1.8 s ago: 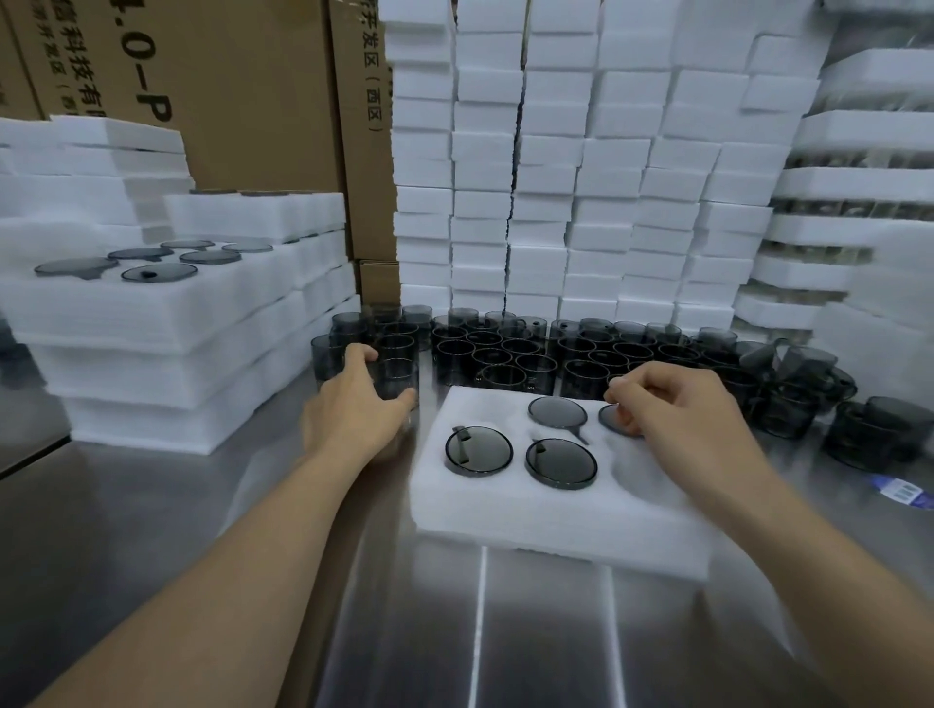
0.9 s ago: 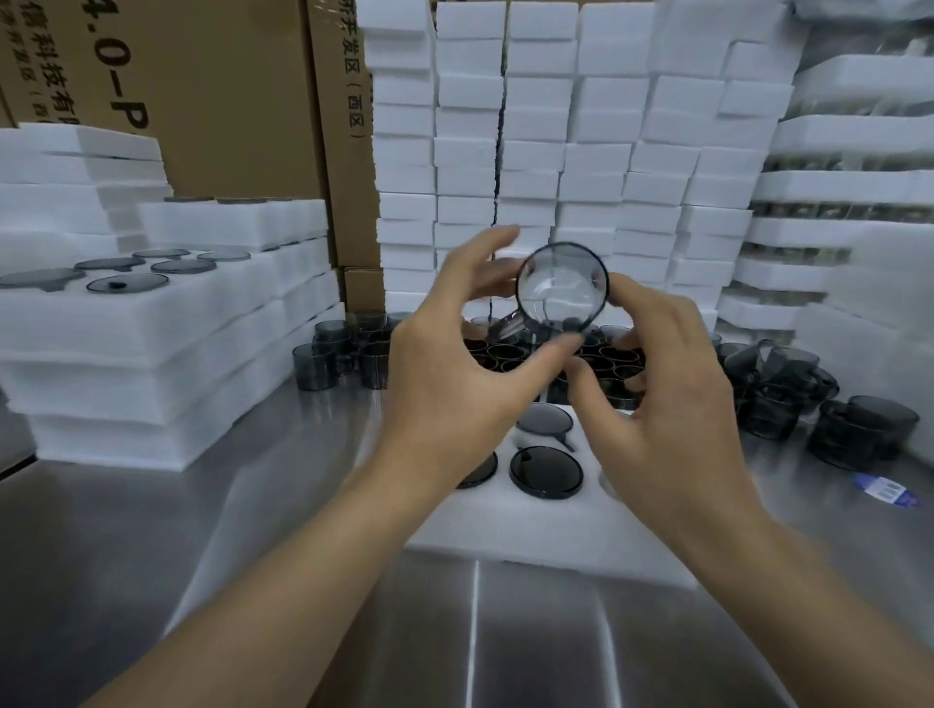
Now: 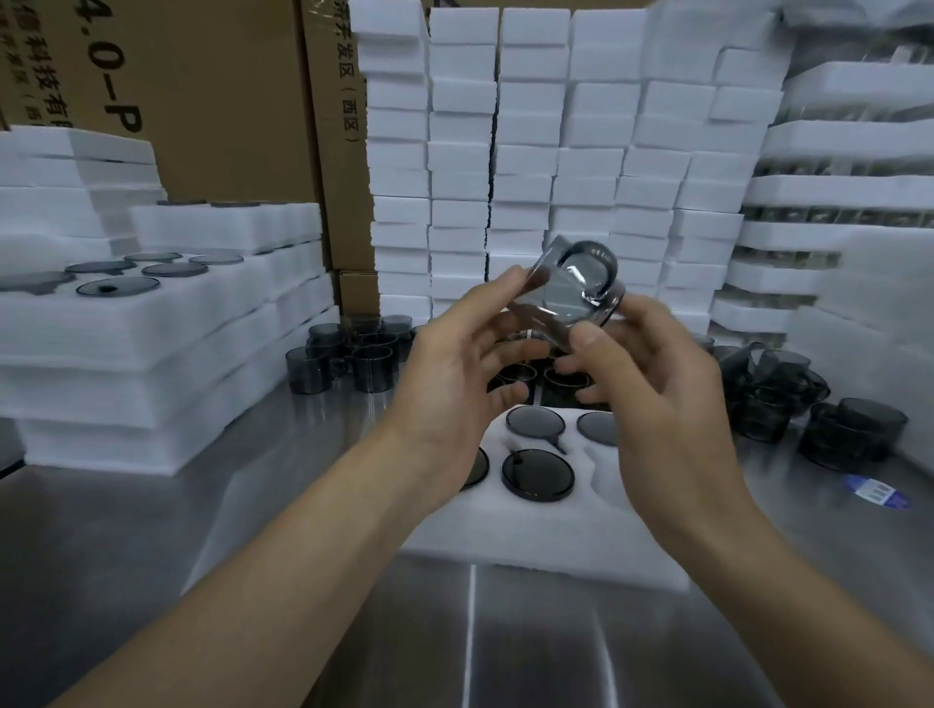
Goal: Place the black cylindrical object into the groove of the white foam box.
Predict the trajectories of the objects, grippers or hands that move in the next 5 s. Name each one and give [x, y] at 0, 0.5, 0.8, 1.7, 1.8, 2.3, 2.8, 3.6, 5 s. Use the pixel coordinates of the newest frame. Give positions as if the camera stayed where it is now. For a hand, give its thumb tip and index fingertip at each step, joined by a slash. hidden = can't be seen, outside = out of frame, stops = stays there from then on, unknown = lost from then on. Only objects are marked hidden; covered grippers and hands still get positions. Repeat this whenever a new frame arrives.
smoky glass mug: [566, 290] [559, 312] [564, 316] [565, 381] [612, 371] [629, 458] [615, 492] stops
smoky glass mug: hidden hidden hidden hidden hidden hidden hidden [715, 391] [504, 314]
left hand: [522, 282]/[561, 289] [541, 280]/[561, 310] [543, 289]/[554, 316] [553, 319]/[552, 373] [522, 304]/[537, 357] [517, 387]/[500, 407] [520, 390]/[502, 407] [495, 399]/[505, 405] [532, 361]/[494, 282]
right hand: [580, 328]/[573, 300] [586, 307]/[544, 330] [586, 313]/[552, 340] [556, 372]/[551, 319] [612, 350]/[597, 346] [628, 449]/[612, 426] [544, 376]/[534, 341] [689, 374]/[706, 355] [520, 404]/[529, 302]

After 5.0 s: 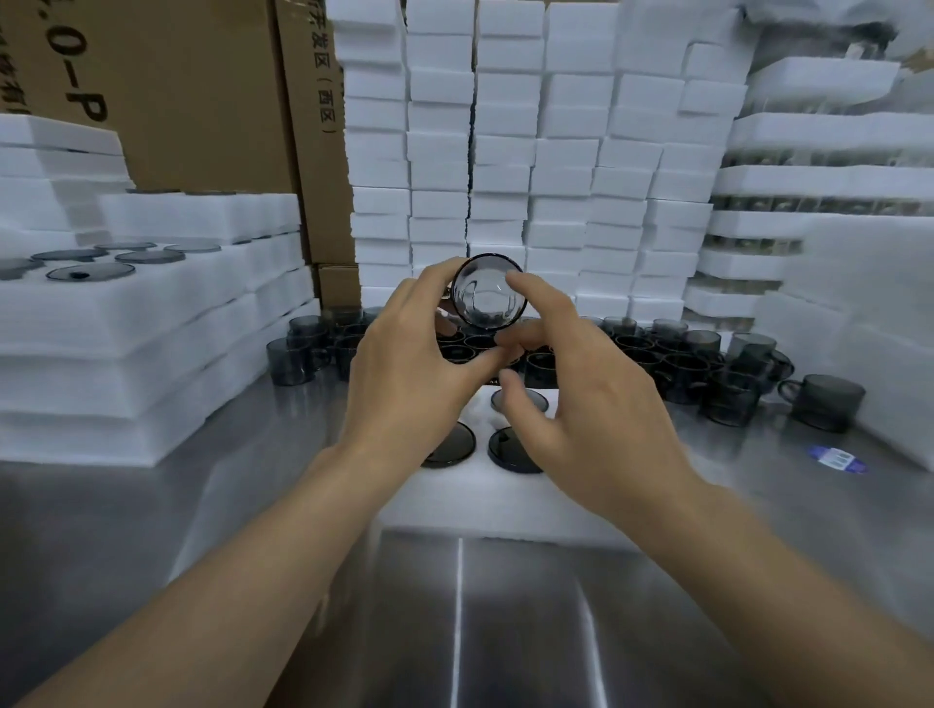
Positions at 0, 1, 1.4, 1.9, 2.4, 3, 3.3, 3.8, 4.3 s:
smoky glass mug: [487, 292] [508, 286] [531, 291] [560, 310] [536, 308] [508, 345] [437, 351] [453, 386] [450, 394]
left hand: [516, 339]/[478, 262] [533, 304]/[478, 267] [545, 302]/[521, 296] [502, 317]/[529, 310] [502, 306]/[554, 325] [506, 317]/[518, 335] [460, 339]/[442, 312] [483, 375]/[448, 343] [481, 396]/[453, 377]
right hand: [505, 379]/[512, 278] [518, 370]/[530, 282] [523, 339]/[574, 239] [531, 349]/[552, 273] [523, 356]/[583, 236] [509, 391]/[532, 253] [536, 377]/[555, 288] [530, 395]/[533, 334] [630, 366]/[633, 348]

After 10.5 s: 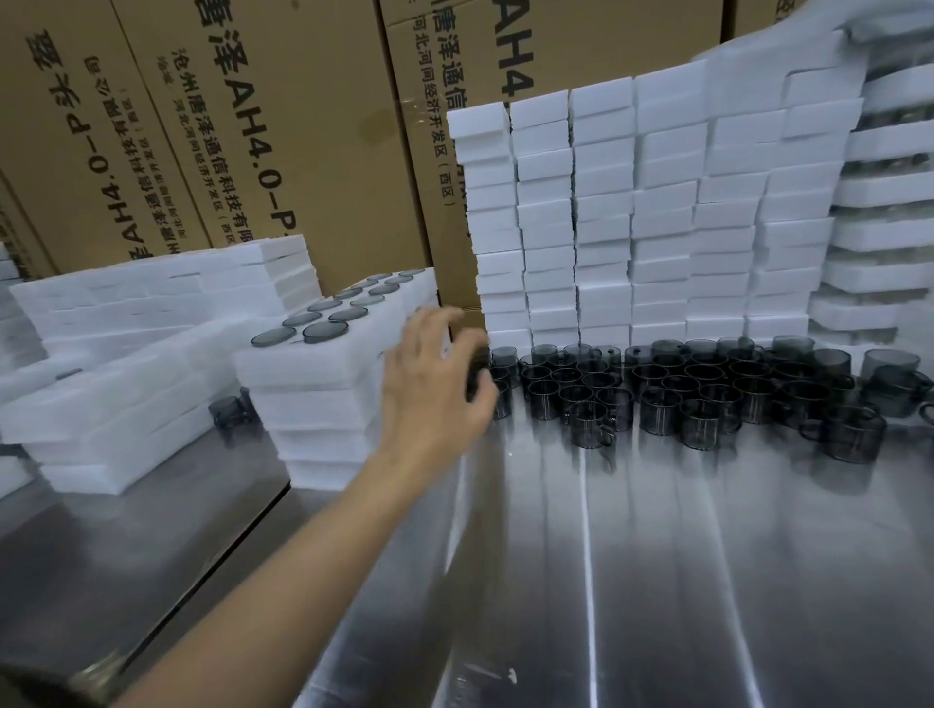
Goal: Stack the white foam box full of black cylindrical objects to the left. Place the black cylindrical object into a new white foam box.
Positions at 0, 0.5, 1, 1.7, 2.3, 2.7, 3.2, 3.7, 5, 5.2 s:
white foam tray: hidden outside outside [680, 468] [647, 498] [652, 511] stops
smoky glass mug: [851, 434] [851, 434] [851, 434] [851, 434] [851, 434] [848, 432] [844, 436] [674, 409] [657, 445] [659, 445]

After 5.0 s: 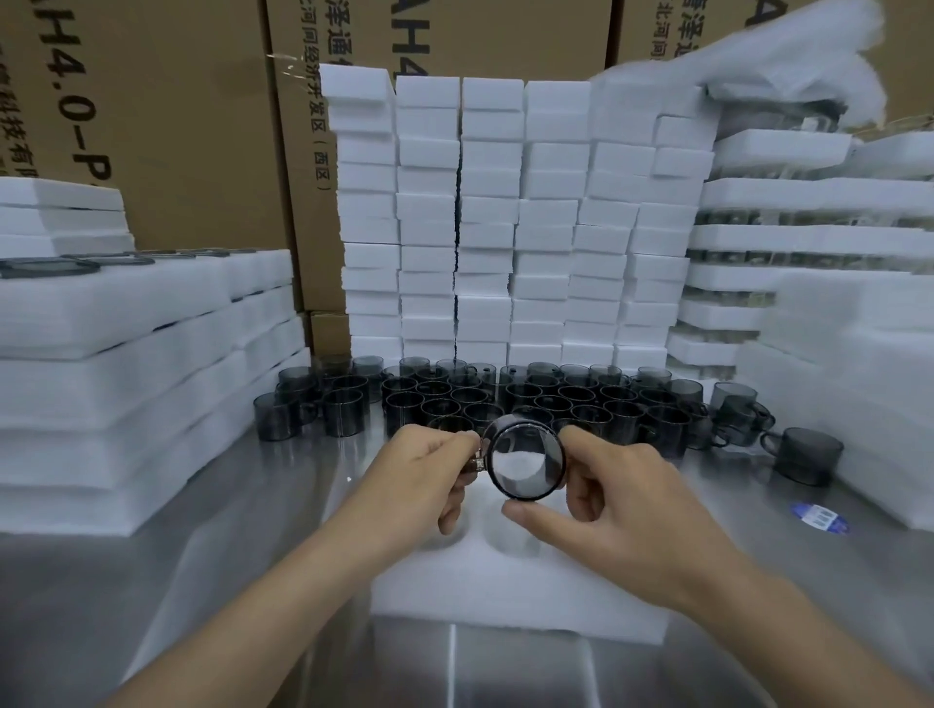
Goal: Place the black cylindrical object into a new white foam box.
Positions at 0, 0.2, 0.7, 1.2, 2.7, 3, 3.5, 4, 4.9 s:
smoky glass mug: [522, 458] [525, 460] [516, 451] [533, 449] [526, 446] [533, 446] [603, 434] [596, 468] [591, 482]
left hand: [469, 434]/[434, 482] [467, 430]/[429, 482] [469, 417]/[461, 487] [485, 424]/[497, 437] [509, 439]/[515, 402] [510, 433]/[515, 387] [449, 447]/[452, 426] [433, 446]/[445, 437] [429, 445]/[447, 442]
right hand: [512, 507]/[570, 496] [512, 509]/[575, 512] [515, 497]/[537, 444] [526, 493]/[542, 417] [518, 503]/[517, 401] [557, 427]/[548, 450] [613, 416]/[630, 451] [594, 457]/[612, 477] [579, 447]/[582, 420]

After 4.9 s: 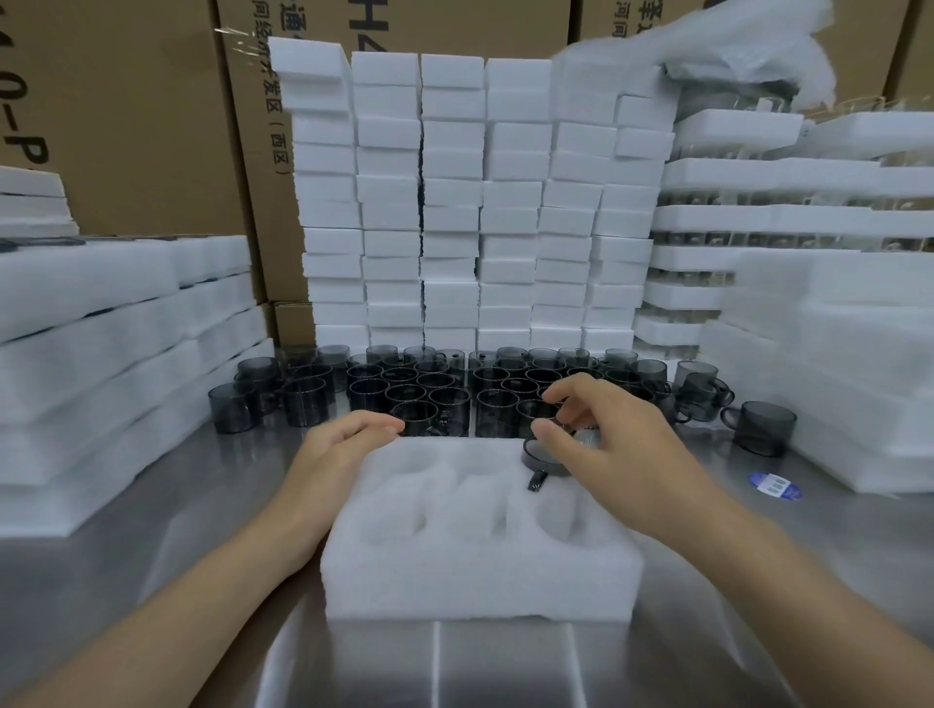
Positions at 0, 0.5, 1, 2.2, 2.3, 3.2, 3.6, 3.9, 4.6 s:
smoky glass mug: [414, 419] [414, 419] [414, 419] [414, 419] [401, 419] [496, 352] [492, 338] [504, 312] [485, 355]
left hand: [390, 429]/[408, 426] [406, 428]/[414, 393] [408, 399]/[429, 400] [427, 435]/[411, 479] [420, 431]/[415, 465] [461, 437]/[487, 394] [455, 432]/[485, 372] [452, 438]/[480, 366] [473, 479]/[519, 386]
right hand: [538, 424]/[542, 398] [531, 446]/[533, 437] [528, 448]/[532, 451] [528, 450]/[533, 456] [526, 449]/[532, 457] [501, 414]/[493, 419] [509, 403]/[491, 393] [543, 370]/[527, 366] [498, 407]/[473, 426]

